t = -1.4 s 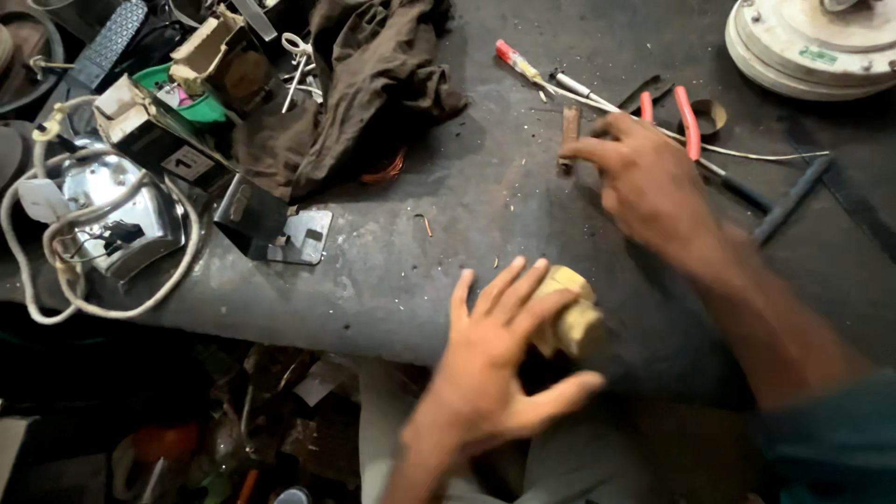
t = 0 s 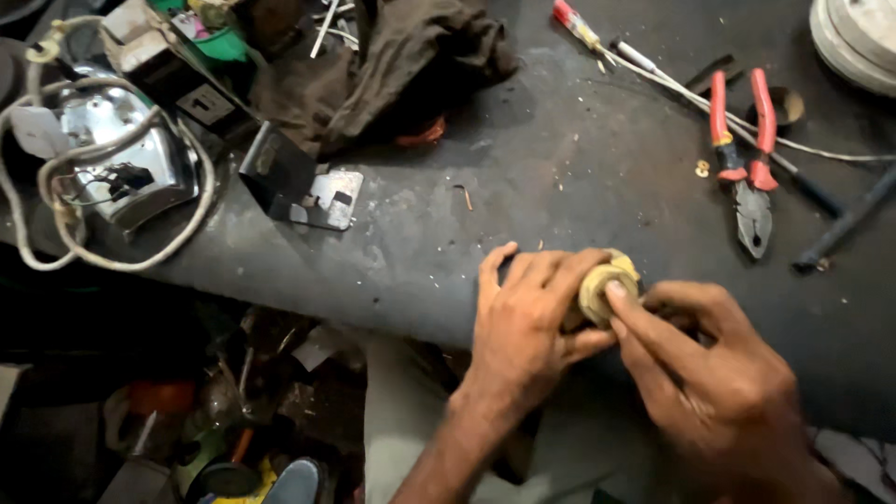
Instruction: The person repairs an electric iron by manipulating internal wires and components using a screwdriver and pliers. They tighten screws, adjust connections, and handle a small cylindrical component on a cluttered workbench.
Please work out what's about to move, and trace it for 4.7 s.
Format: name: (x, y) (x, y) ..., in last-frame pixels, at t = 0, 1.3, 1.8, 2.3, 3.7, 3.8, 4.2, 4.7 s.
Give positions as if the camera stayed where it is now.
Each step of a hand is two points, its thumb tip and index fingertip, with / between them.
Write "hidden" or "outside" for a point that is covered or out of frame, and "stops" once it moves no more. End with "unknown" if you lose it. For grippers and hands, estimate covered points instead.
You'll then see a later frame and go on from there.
left hand: (621, 338)/(606, 255) (614, 335)/(596, 274) (598, 317)/(575, 254) (602, 340)/(586, 268) (613, 339)/(599, 261) (613, 340)/(599, 262) (618, 346)/(603, 263) (616, 348)/(602, 266)
right hand: (624, 342)/(620, 299) (619, 317)/(621, 302) unknown

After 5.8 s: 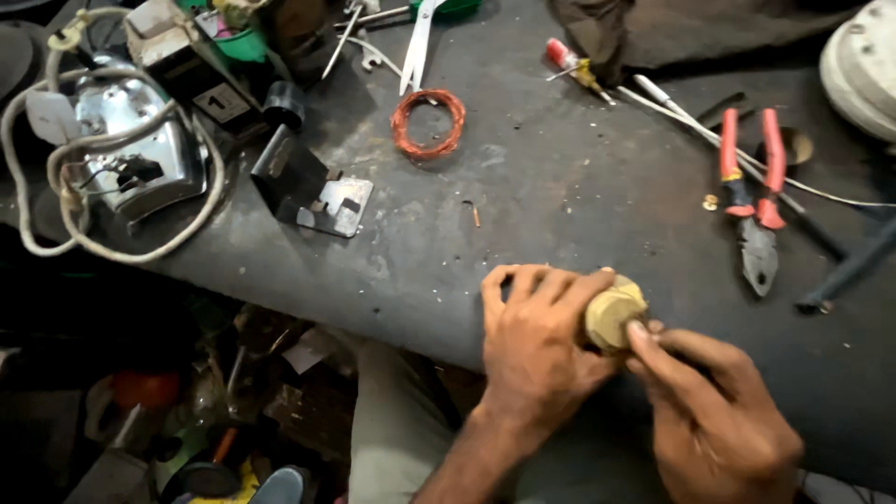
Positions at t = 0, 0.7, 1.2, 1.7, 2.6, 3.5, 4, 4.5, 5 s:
brass valve fitting: (613, 316) (616, 316) (623, 318) (657, 323) (633, 323) (636, 310) (618, 304) (586, 304) (607, 297)
folded brown sandpaper strip: hidden hidden (793, 355) (684, 315) hidden hidden hidden (749, 292) (749, 292)
left hand: (637, 340)/(610, 275) (648, 332)/(609, 271) (666, 337)/(620, 276) (687, 354)/(665, 276) (668, 345)/(658, 268) (678, 344)/(664, 262) (657, 332)/(634, 264) (622, 312)/(620, 258) (620, 306)/(624, 254)
right hand: (638, 339)/(634, 307) (662, 368)/(664, 338) (781, 362)/(815, 342) (693, 332)/(699, 314) (662, 308)/(671, 303) (666, 297)/(669, 304) (709, 302)/(724, 301) (642, 326)/(662, 274) (595, 363)/(603, 327)

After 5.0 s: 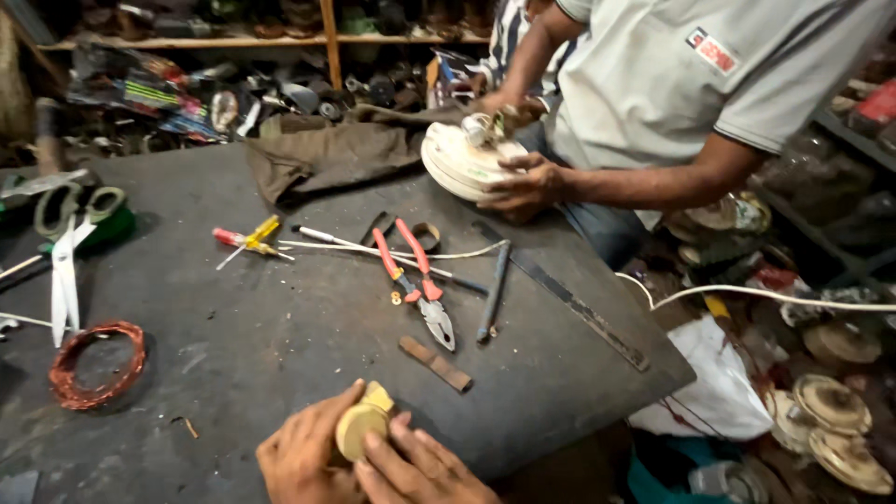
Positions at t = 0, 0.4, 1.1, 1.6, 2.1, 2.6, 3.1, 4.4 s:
brass valve fitting: (361, 427) (363, 422) (365, 426) (366, 431) (429, 450) (486, 484) outside (430, 487)
left hand: (377, 426)/(355, 383) (394, 427)/(356, 384) (354, 445)/(338, 407) (396, 427)/(386, 391) outside/(430, 393) outside/(481, 431) outside/(472, 457) outside/(419, 439)
right hand: (389, 488)/(373, 453) (420, 468)/(404, 428) (302, 456)/(295, 362) (535, 468)/(521, 437) (549, 465)/(530, 436) (556, 476)/(541, 416) (522, 489)/(496, 451) (494, 410)/(484, 389)

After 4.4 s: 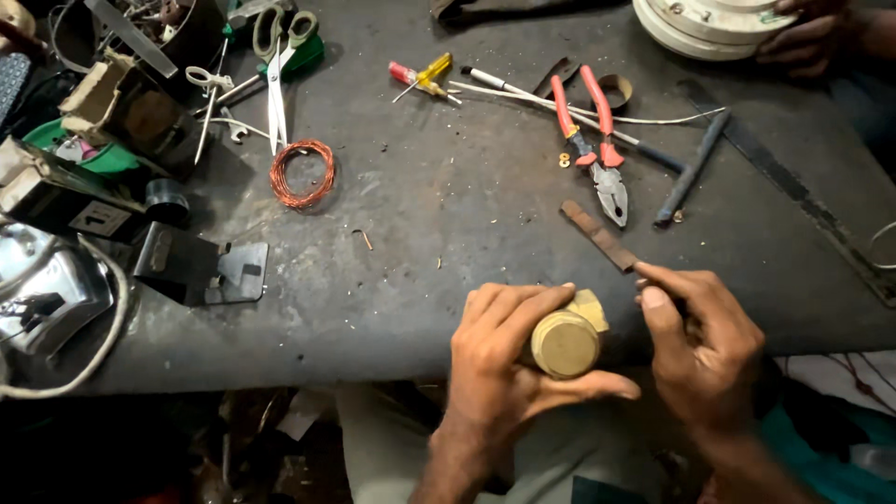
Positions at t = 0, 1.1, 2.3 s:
brass valve fitting: (567, 339) (558, 287) (249, 193)
left hand: (625, 388)/(565, 291) (602, 302)/(536, 298) (265, 207)/(224, 172)
right hand: (658, 287)/(649, 263) (657, 291)/(649, 277) (653, 283)/(642, 281)

